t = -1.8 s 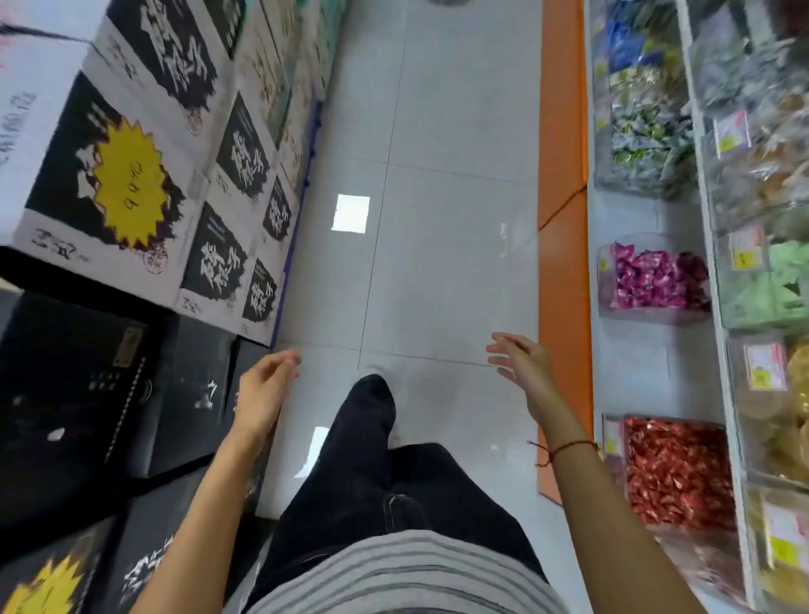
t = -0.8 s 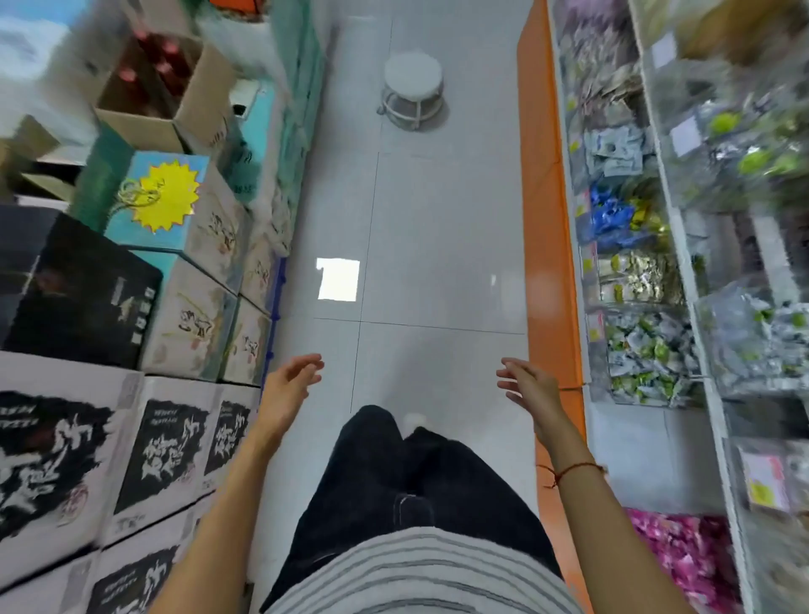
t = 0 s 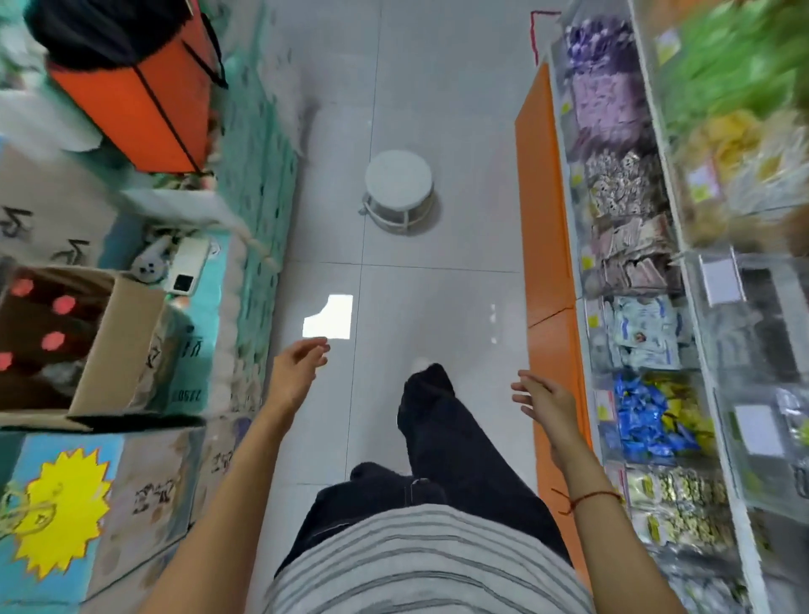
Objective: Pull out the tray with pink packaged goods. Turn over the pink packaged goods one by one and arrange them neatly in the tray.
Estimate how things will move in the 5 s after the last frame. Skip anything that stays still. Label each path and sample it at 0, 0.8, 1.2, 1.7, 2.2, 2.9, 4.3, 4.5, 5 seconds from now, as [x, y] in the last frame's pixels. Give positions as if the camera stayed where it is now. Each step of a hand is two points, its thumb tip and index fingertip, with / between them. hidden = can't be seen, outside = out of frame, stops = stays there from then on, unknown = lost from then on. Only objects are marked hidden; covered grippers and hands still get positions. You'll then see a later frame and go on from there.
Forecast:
clear tray of pink packets: [609, 114] [609, 114] [609, 114] [609, 114] [600, 114] [595, 112] [583, 110] [586, 107] [580, 113]
left hand: [320, 347]/[329, 340] [388, 58]/[392, 60] outside [586, 5]/[587, 15] [591, 76]/[607, 68] [584, 73]/[591, 71] [574, 74]/[594, 60] [574, 73]/[593, 56] [569, 71]/[579, 67]
right hand: [525, 378]/[517, 371] [532, 96]/[528, 100] [596, 57]/[594, 54] [599, 94]/[607, 103] [590, 144]/[622, 135] [594, 135]/[606, 136] [591, 133]/[610, 125] [587, 135]/[605, 128] [559, 75]/[567, 73]

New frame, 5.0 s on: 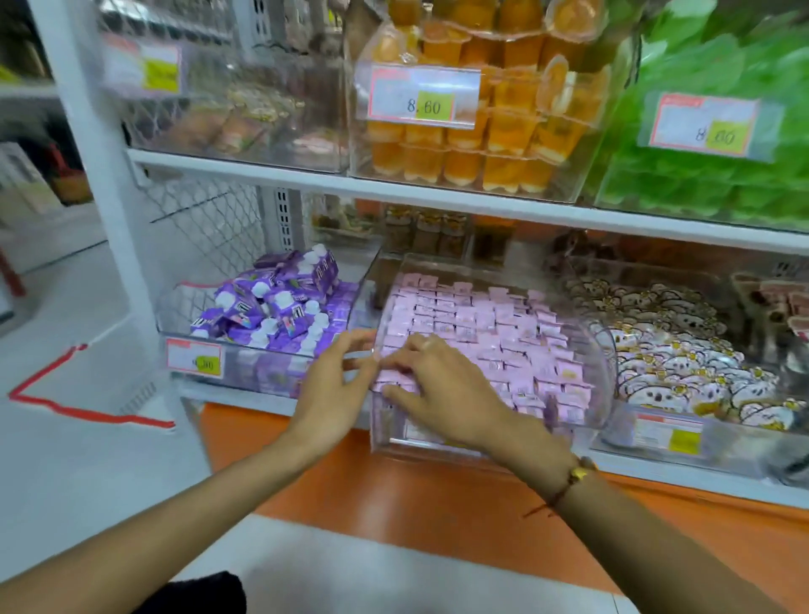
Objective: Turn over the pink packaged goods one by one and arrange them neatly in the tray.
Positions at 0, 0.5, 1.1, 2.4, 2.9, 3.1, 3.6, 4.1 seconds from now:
pink snack packet: [392, 377] [385, 371] [398, 306] [389, 394] [385, 405] [385, 405] hidden hidden
left hand: [377, 355]/[379, 333] [373, 368]/[380, 336] [402, 313]/[425, 322] [402, 389]/[390, 374] [387, 364]/[377, 325] [394, 362]/[381, 328] [380, 360]/[378, 336] [389, 364]/[380, 335]
right hand: [379, 382]/[376, 362] [377, 342]/[381, 341] [463, 259]/[422, 279] [414, 394]/[407, 379] [390, 349]/[389, 337] [385, 351]/[385, 353] [383, 378]/[392, 378] [384, 361]/[389, 346]

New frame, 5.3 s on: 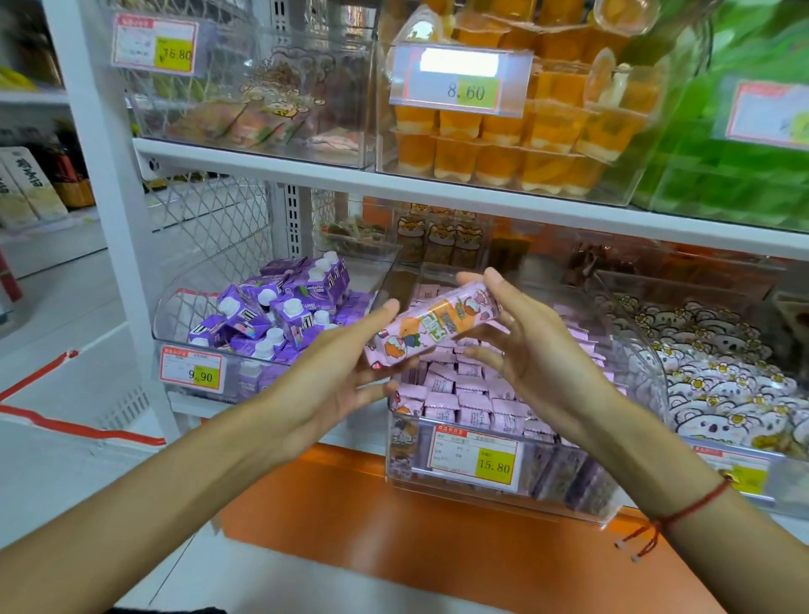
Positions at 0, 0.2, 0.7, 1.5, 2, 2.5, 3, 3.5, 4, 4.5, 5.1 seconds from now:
pink snack packet: [431, 324] [431, 312] [405, 334] [411, 389] hidden hidden hidden hidden hidden hidden hidden
pink snack packet: hidden hidden hidden hidden [416, 369] [446, 299] [427, 318] [413, 304] [420, 345] [413, 372] hidden
left hand: [401, 306]/[424, 327] [389, 282]/[418, 305] [419, 341]/[407, 312] [388, 355]/[386, 321] [412, 373]/[403, 326] [419, 334]/[401, 278] [400, 305]/[401, 296] [408, 303]/[400, 255] [415, 334]/[430, 318] [403, 370]/[415, 336] [389, 345]/[394, 320]
right hand: [488, 273]/[450, 284] [487, 281]/[455, 301] [438, 377]/[442, 366] [424, 382]/[406, 371] [407, 354]/[415, 348] [486, 254]/[480, 261] [487, 274]/[478, 283] [422, 327]/[419, 301] [440, 358]/[431, 346] [432, 359]/[411, 353] [402, 338]/[407, 339]

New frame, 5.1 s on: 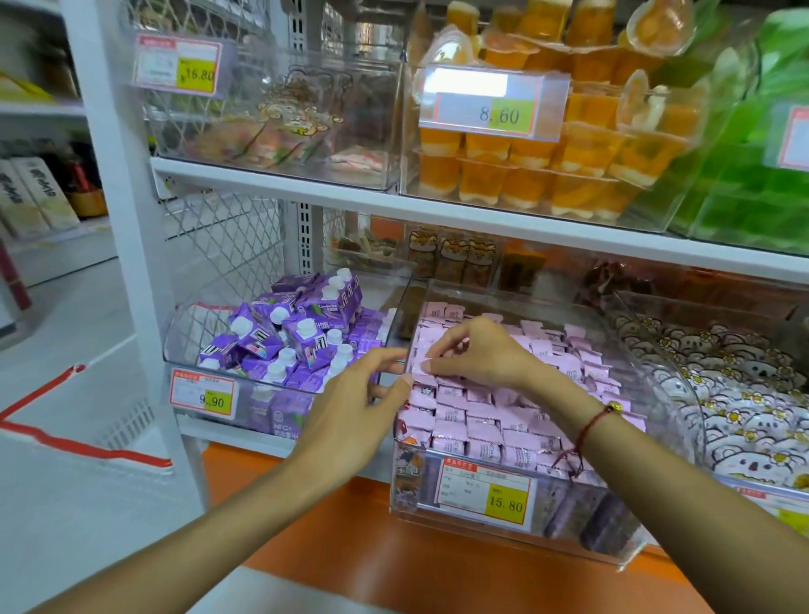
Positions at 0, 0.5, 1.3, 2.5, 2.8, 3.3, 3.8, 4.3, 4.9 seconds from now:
pink snack packet: [425, 372] [454, 316] [450, 355] [428, 372] [428, 372] hidden hidden hidden hidden
pink snack packet: hidden hidden hidden hidden hidden [429, 350] [427, 343] [466, 324] [451, 332]
left hand: [411, 374]/[415, 347] [407, 367]/[407, 335] [392, 300]/[418, 330] [419, 346]/[421, 306] [417, 364]/[416, 334] [415, 361]/[418, 334] [416, 361]/[419, 333] [452, 372]/[449, 296] [386, 282]/[431, 326]
right hand: [421, 363]/[426, 365] [487, 276]/[487, 273] [479, 336]/[465, 336] [451, 376]/[441, 341] [443, 371]/[441, 358] [433, 341]/[428, 341] [429, 334]/[428, 341] [516, 292]/[509, 295] [466, 323]/[456, 318]

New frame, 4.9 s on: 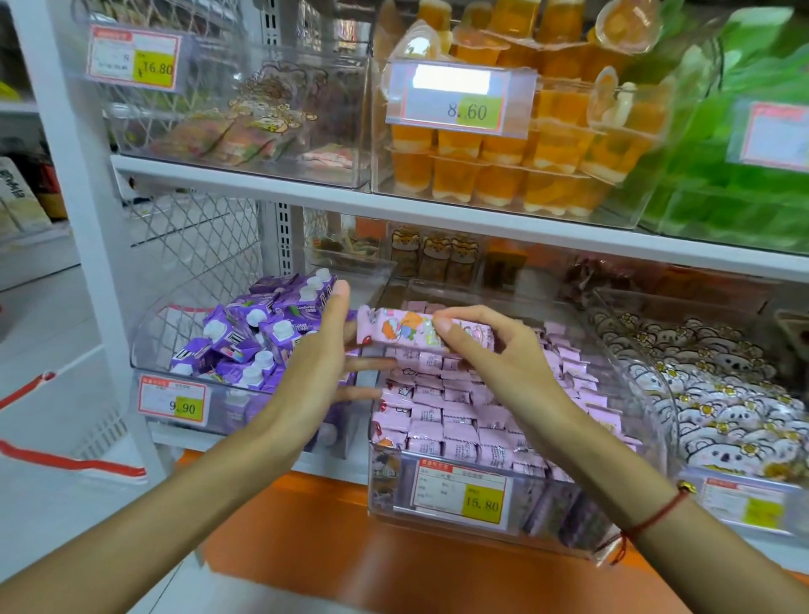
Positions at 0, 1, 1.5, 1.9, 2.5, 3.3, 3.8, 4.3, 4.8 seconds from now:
pink snack packet: [423, 332] [407, 340] [403, 363] hidden hidden hidden hidden hidden hidden
pink snack packet: hidden hidden hidden [410, 340] [447, 299] [426, 318] [401, 304] [410, 323] [402, 345]
left hand: [357, 281]/[405, 326] [405, 319]/[418, 304] [392, 357]/[391, 328] [391, 355]/[399, 331] [386, 324]/[390, 304] [375, 276]/[405, 312] [408, 308]/[400, 277] [414, 322]/[424, 302] [392, 352]/[393, 327]
right hand: [440, 322]/[430, 317] [443, 366]/[442, 334] [412, 346]/[408, 351] [405, 342]/[416, 342] [476, 279]/[479, 277] [444, 312]/[447, 294] [443, 362]/[446, 344] [447, 356]/[446, 327] [414, 348]/[412, 353]

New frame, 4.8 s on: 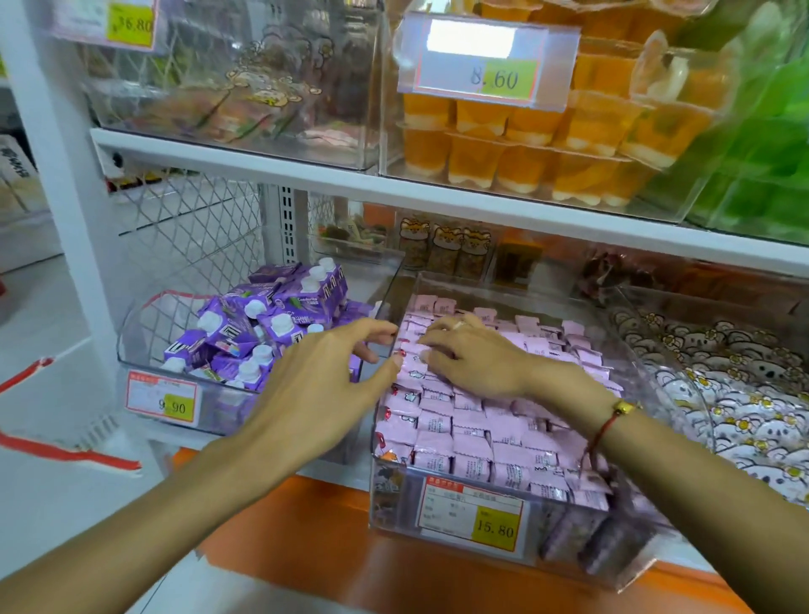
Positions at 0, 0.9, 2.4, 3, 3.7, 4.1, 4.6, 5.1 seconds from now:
pink snack packet: hidden [424, 303] [438, 327] [424, 293] [420, 323] hidden hidden hidden
pink snack packet: hidden hidden hidden hidden hidden [423, 307] [422, 311] [452, 304]
left hand: [399, 356]/[400, 327] [398, 357]/[402, 334] [404, 311]/[405, 296] [399, 358]/[401, 337] [406, 358]/[401, 338] [406, 358]/[403, 338] [407, 360]/[404, 336] [391, 350]/[399, 267]
right hand: [422, 348]/[420, 352] [436, 271]/[431, 276] [437, 329]/[429, 298] [421, 290]/[436, 256] [426, 309]/[429, 309] [424, 316]/[425, 324] [428, 300]/[423, 312] [509, 283]/[490, 283]

